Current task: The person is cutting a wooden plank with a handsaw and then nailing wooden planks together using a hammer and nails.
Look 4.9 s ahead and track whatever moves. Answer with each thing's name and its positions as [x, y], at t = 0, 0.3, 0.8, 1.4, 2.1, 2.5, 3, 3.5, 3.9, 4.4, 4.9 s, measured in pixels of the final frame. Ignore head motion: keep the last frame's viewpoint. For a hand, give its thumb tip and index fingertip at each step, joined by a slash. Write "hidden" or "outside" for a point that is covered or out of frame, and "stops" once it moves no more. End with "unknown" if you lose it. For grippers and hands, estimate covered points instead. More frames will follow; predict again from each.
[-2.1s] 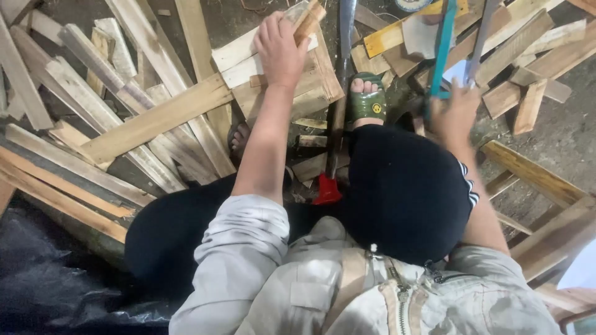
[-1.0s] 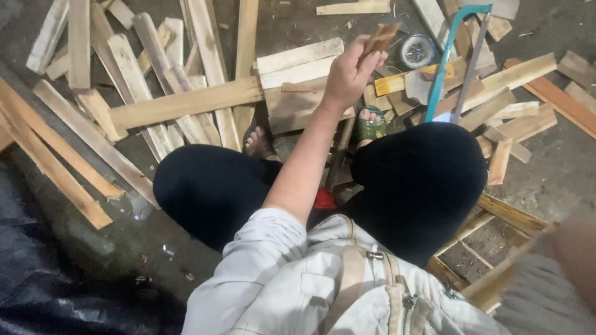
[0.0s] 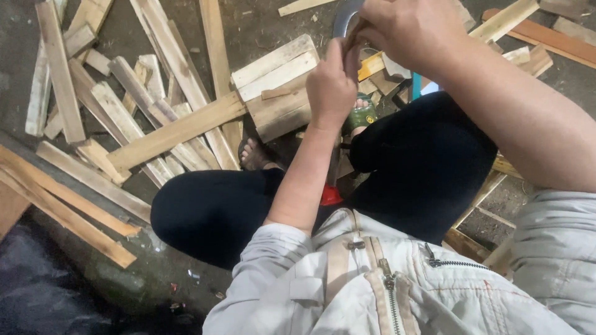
short wooden strip: [351, 45] [366, 68] [355, 86] [348, 75] [339, 77] [316, 75] [328, 96] [326, 83] [326, 88] [328, 85] [321, 87]
small wooden offcut: hidden hidden [362, 82] [359, 75] [375, 72] [366, 49] [366, 49] hidden hidden hidden hidden
left hand: [359, 49]/[352, 51] [375, 69]/[375, 70] [361, 88]/[361, 97] [356, 86]/[342, 92] [340, 69]/[340, 68] [313, 64]/[312, 59] [309, 72]/[320, 81] [290, 84]/[292, 84] [298, 87]/[300, 86] [299, 89]/[302, 88] [314, 94]/[315, 88]
right hand: [355, 25]/[362, 17] [374, 51]/[378, 55] [358, 74]/[367, 92] [357, 69]/[361, 86] [366, 85]/[373, 75] [339, 104]/[343, 93] [333, 102]/[335, 102] [332, 90]/[330, 82] [330, 94]/[327, 81] [333, 88]/[335, 83] [326, 95]/[331, 84]

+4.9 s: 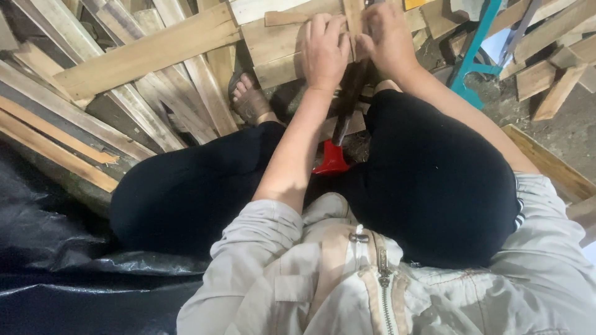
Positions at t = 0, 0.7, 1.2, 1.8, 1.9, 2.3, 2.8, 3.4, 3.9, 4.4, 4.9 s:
left hand: [341, 33]/[344, 24] [346, 38]/[344, 18] [359, 51]/[345, 22] [362, 52]/[346, 22] [359, 54]/[345, 23] [357, 59]/[346, 26] [352, 61]/[344, 33] [352, 62]/[344, 34] [351, 61]/[351, 32] [352, 60]/[351, 31] [359, 62]/[351, 31]
right hand: [358, 36]/[369, 21] [361, 30]/[369, 18] [360, 33]/[366, 19] [368, 34]/[362, 14] [370, 33]/[362, 13] [367, 39]/[362, 14] [365, 42]/[362, 14] [366, 42]/[363, 18] [367, 41]/[361, 19] stops

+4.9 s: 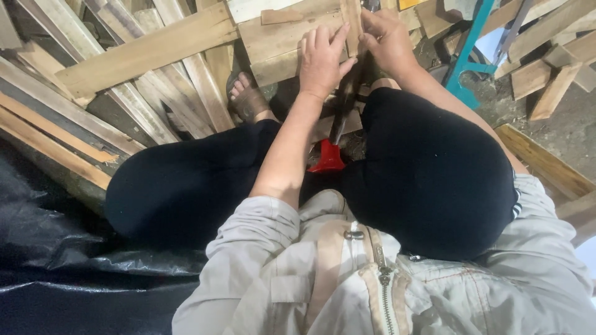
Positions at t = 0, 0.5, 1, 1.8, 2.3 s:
short wooden strip: [351, 22] [352, 20] [349, 18] [356, 6] [356, 6]
left hand: [353, 58]/[345, 27] [361, 56]/[342, 10] [357, 52]/[338, 5] [349, 29]/[346, 3] [350, 25]/[345, 1]
right hand: [362, 33]/[355, 10] [364, 32]/[357, 8] [363, 32]/[357, 6] outside outside

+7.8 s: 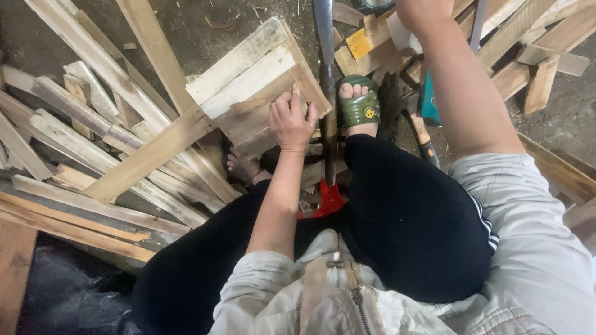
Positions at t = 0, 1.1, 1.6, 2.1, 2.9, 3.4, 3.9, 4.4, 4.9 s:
small metal nail: hidden hidden hidden [379, 19] [327, 74] [312, 70] [312, 72] [307, 73] [306, 71]

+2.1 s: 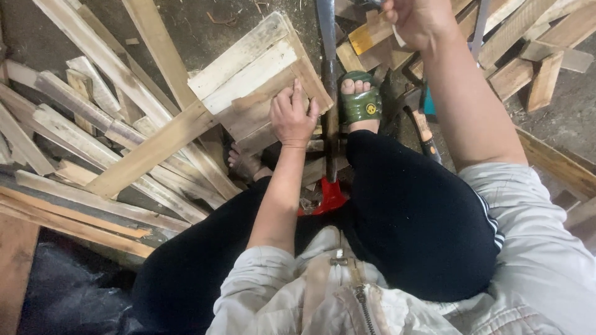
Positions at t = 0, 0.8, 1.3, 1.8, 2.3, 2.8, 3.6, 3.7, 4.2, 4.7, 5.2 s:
small metal nail: [382, 11] [330, 67] [315, 63] [314, 66] [310, 67] [308, 65] [311, 66] [311, 65] [302, 67] [300, 64] [295, 68]
left hand: [309, 98]/[297, 81] [308, 95]/[298, 80] [310, 95]/[297, 79] [308, 87]/[297, 78] [310, 86]/[295, 75] [309, 85]/[295, 73] [310, 86]/[298, 74] [310, 87]/[298, 75] [311, 86]/[297, 76] [308, 85]/[297, 79] [297, 78]/[295, 84]
right hand: outside [342, 55]/[339, 54] [319, 63]/[319, 65] [318, 64]/[319, 66] [312, 64]/[314, 68] [310, 62]/[311, 66] [313, 62]/[313, 66] [313, 63]/[314, 65] [311, 61]/[307, 65] [303, 60]/[307, 60] [297, 67]/[301, 66]

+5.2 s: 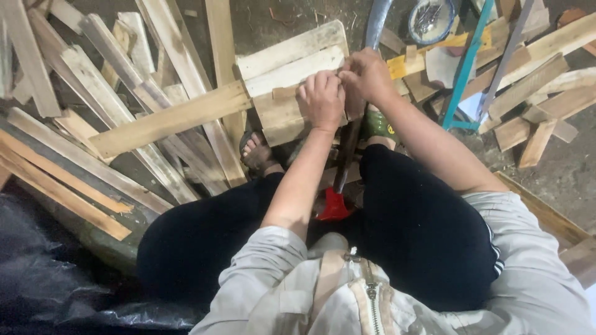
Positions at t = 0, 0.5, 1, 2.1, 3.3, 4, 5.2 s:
teal-framed hacksaw: [482, 54] [482, 54] [482, 54] [482, 54] [505, 85] [511, 98] [516, 77]
claw hammer: hidden hidden hidden hidden [432, 156] [432, 156] [430, 118]
left hand: [340, 82]/[337, 87] [339, 81]/[338, 78] [338, 77]/[340, 74] [346, 75]/[344, 78] [346, 75]/[346, 82] [347, 76]/[346, 81] [340, 74]/[337, 80]
right hand: [341, 74]/[346, 74] [344, 73]/[347, 72] [342, 74]/[346, 73] [351, 72]/[352, 63] [473, 104]/[506, 90] [466, 135]/[495, 111] [424, 124]/[418, 124]

